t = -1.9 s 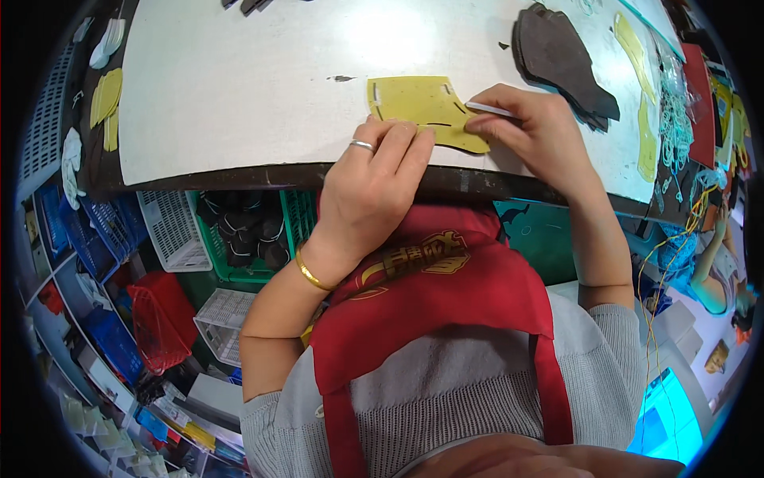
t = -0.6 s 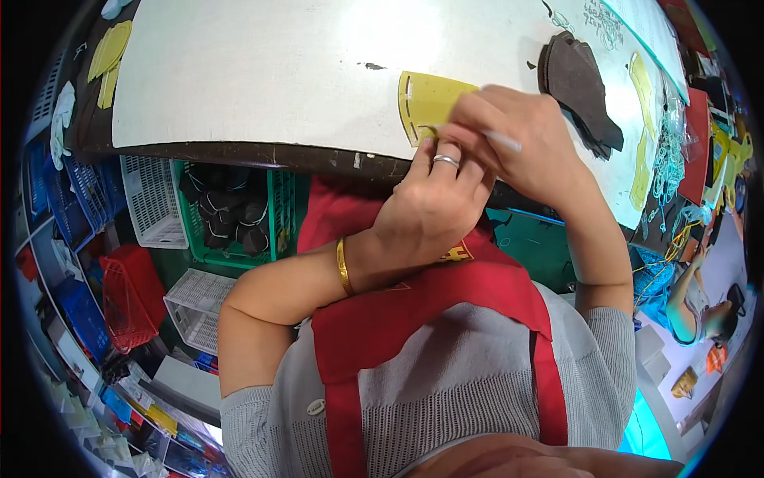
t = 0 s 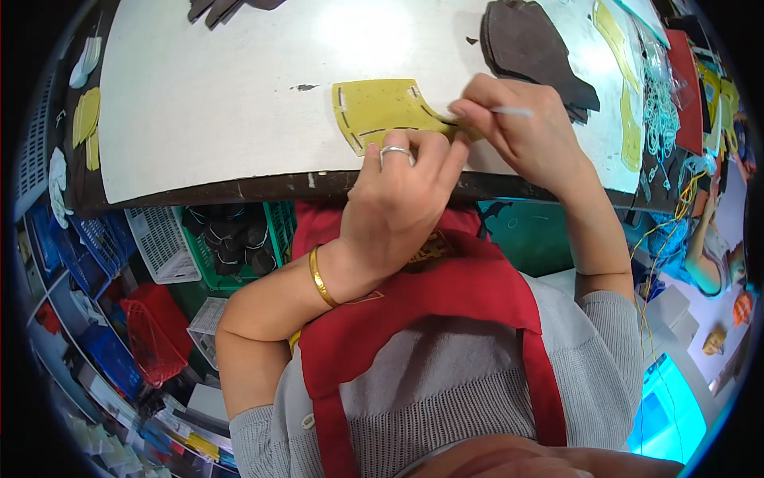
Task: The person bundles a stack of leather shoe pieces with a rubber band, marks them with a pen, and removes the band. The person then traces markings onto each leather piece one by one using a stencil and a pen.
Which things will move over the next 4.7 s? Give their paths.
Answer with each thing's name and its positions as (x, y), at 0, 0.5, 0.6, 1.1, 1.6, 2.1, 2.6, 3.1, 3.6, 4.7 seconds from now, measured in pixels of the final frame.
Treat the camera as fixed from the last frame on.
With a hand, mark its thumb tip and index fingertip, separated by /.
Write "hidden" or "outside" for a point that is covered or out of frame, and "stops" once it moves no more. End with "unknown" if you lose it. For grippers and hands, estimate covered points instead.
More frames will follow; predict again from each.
yellow slotted stencil: (388, 112) (391, 102) (416, 78) (408, 86) (372, 101) (377, 102) (360, 121) (376, 102) (373, 104) (388, 104)
white marking pen: (499, 111) (459, 106) (495, 102) (511, 103) (455, 108) (496, 87) (346, 87) (497, 65) (507, 98) (483, 96)
dark leather shoe piece: hidden hidden (466, 126) (519, 33) (519, 33) (519, 33) (519, 33) (519, 33) (519, 33) hidden
dark leather shoe piece: hidden hidden hidden (341, 98) hidden hidden hidden hidden hidden (525, 37)
dark leather shoe piece: hidden hidden hidden (336, 24) (336, 24) (336, 24) (336, 24) (336, 24) (336, 24) (329, 106)
left hand: (428, 168)/(451, 135) (416, 150)/(428, 133) (414, 111)/(418, 102) (370, 153)/(380, 131) (361, 156)/(373, 126) (379, 165)/(408, 125) (419, 177)/(415, 141) (413, 168)/(413, 135) (413, 153)/(439, 121) (370, 162)/(375, 140)
right hand: (452, 106)/(474, 103) (454, 111)/(461, 99) (484, 101)/(485, 91) (472, 92)/(470, 82) (435, 107)/(438, 96) (478, 94)/(487, 79) (319, 107)/(335, 93) (417, 87)/(436, 79) (455, 97)/(477, 96) (453, 100)/(454, 91)

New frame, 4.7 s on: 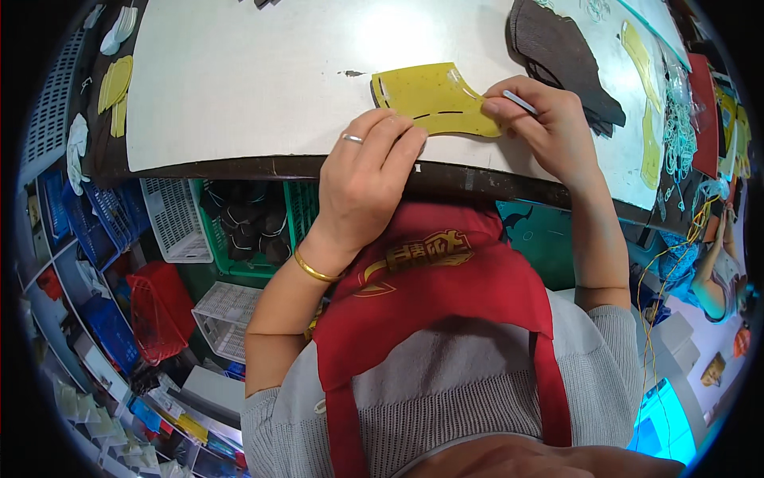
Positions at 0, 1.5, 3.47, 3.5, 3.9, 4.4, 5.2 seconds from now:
yellow slotted stencil: (430, 99) (402, 97) (424, 95) (423, 94) (438, 86) (480, 79) (420, 97)
white marking pen: (519, 102) (462, 79) (569, 114) (569, 115) (483, 97) (563, 92) (524, 88)
dark leather shoe piece: (375, 93) hidden hidden hidden hidden (564, 48) (564, 48)
left hand: (408, 152)/(416, 131) (463, 170)/(461, 131) (462, 140)/(483, 121) (461, 139)/(482, 120) (465, 136)/(468, 132) (409, 146)/(425, 127) (413, 151)/(436, 114)
right hand: (491, 102)/(492, 94) (413, 98)/(433, 93) (537, 94)/(534, 98) (537, 96)/(536, 99) (492, 108)/(501, 98) (539, 83)/(535, 80) (504, 106)/(509, 89)

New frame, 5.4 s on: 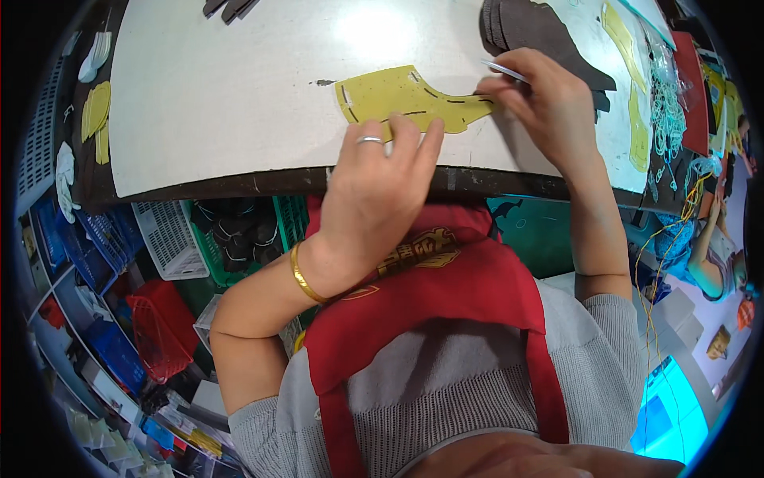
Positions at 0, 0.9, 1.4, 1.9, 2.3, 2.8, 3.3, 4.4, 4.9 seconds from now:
yellow slotted stencil: (395, 99) (389, 99) (389, 99) (395, 97) (577, 24) (389, 106) (388, 104) (363, 99) (386, 106)
white marking pen: (506, 72) (459, 107) (503, 83) (455, 75) (635, 68) (460, 103) (499, 91) (407, 111) (463, 65)
left hand: (402, 160)/(429, 121) (447, 170)/(441, 131) (441, 144)/(438, 136) (435, 138)/(440, 126) (362, 12)/outside (368, 151)/(375, 133) (376, 156)/(407, 125) (436, 176)/(439, 140) (429, 167)/(450, 130)
right hand: (491, 83)/(498, 71) (411, 114)/(422, 96) (465, 81)/(474, 77) (463, 79)/(469, 72) (603, 56)/(597, 52) (442, 112)/(445, 100) (476, 116)/(482, 100) (360, 127)/(382, 107) (421, 79)/(424, 72)

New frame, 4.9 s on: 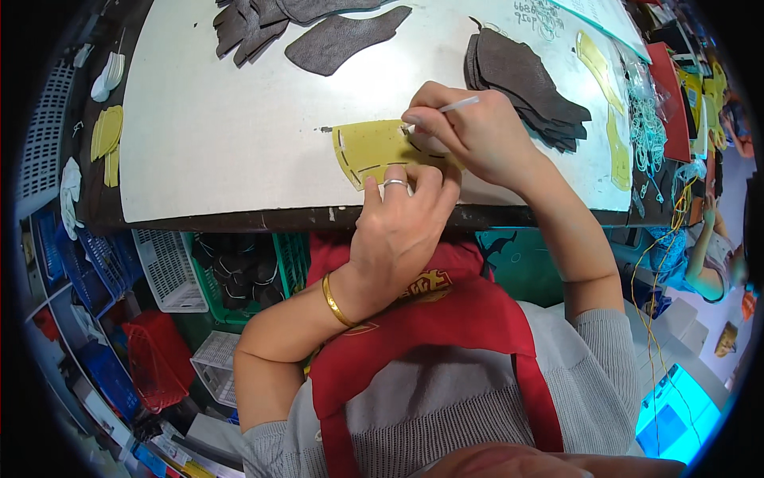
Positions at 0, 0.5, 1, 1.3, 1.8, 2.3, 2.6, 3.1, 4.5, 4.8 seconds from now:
yellow slotted stencil: (382, 148) (385, 146) (530, 65) (400, 142) (390, 151) (390, 150) (368, 153) (361, 145) (395, 150) (508, 56)
white marking pen: (449, 108) (472, 93) (596, 101) (470, 124) (477, 114) (500, 116) (420, 129) (385, 168) (450, 124) (552, 83)
dark leather shoe piece: (339, 41) (339, 41) (360, 66) (392, 168) (418, 179) hidden hidden hidden hidden hidden
left hand: (422, 203)/(440, 168) (416, 192)/(432, 168) (358, 125)/(358, 101) (376, 196)/(380, 181) (379, 203)/(393, 176) (408, 207)/(422, 171) (436, 220)/(438, 180) (432, 224)/(445, 181) (421, 190)/(439, 166) (367, 43)/(368, 25)
right hand: (412, 123)/(414, 116) (455, 118)/(458, 117) (562, 101)/(561, 94) (456, 140)/(451, 134) (462, 144)/(460, 130) (484, 127)/(485, 121) (377, 166)/(390, 161) (359, 168)/(357, 153) (453, 132)/(456, 124) (547, 98)/(543, 96)

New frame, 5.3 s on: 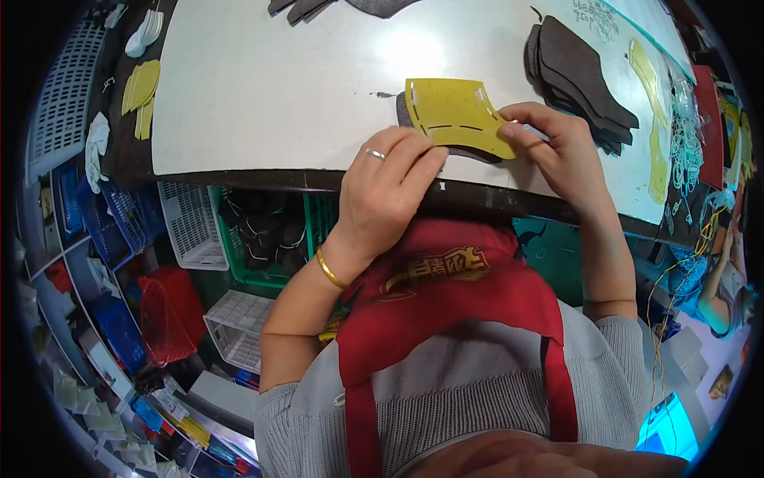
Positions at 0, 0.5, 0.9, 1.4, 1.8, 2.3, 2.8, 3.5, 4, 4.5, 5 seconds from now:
yellow slotted stencil: (454, 114) (444, 122) (443, 122) (416, 112) (421, 118) (440, 122) (441, 118) (529, 81) (438, 125) stops
white marking pen: (560, 107) (510, 131) (528, 144) (451, 111) (475, 116) (513, 88) (567, 89) (584, 136) (511, 143) (533, 149) (542, 107)
dark leather shoe piece: (427, 136) hidden hidden hidden hidden hidden hidden (570, 66) stops
dark leather shoe piece: hidden hidden hidden hidden hidden hidden hidden (445, 105) (453, 162) hidden hidden
left hand: (423, 169)/(437, 149) (427, 173)/(445, 146) (427, 178)/(465, 148) (474, 201)/(486, 157) (473, 197)/(485, 154) (470, 178)/(498, 147) (465, 170)/(497, 145) (422, 136)/(436, 121) (418, 169)/(427, 146) (422, 169)/(454, 143) (459, 186)/(462, 152)
right hand: (507, 130)/(504, 114) (503, 136)/(498, 113) (513, 135)/(525, 114) (417, 133)/(428, 124) (425, 133)/(441, 118) (471, 97)/(479, 89) (525, 106)/(532, 110) (582, 113)/(577, 103) (488, 137)/(491, 134) (513, 150)/(521, 138) (506, 103)/(502, 97)

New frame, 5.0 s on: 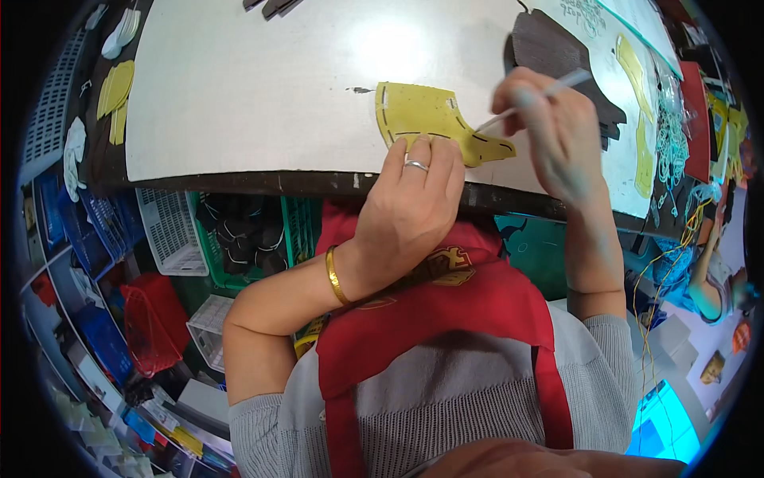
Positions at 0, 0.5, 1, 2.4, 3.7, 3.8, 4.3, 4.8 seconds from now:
yellow slotted stencil: (427, 117) (423, 118) (427, 116) (617, 94) (555, 55) (502, 75) (429, 129) (432, 126)
white marking pen: (534, 100) (434, 69) (546, 96) hidden (631, 134) (606, 127) (516, 151) (540, 117)
stack of dark leather pieces: (561, 62) (561, 62) (561, 62) (590, 115) (582, 39) stops
dark leather shoe piece: hidden hidden hidden hidden (405, 58) (438, 130) hidden hidden
left hand: (443, 183)/(447, 147) (453, 194)/(465, 151) (454, 187)/(472, 155) (527, 110)/(603, 60) (399, 109)/(419, 78) (428, 170)/(444, 148) (407, 171)/(421, 154) (411, 172)/(428, 154)
right hand: (495, 95)/(490, 90) (391, 77)/(404, 69) (503, 93)/(500, 97) (634, 122)/(632, 119) (590, 105)/(579, 98) (561, 103)/(550, 97) (482, 138)/(485, 134) (510, 140)/(510, 127)

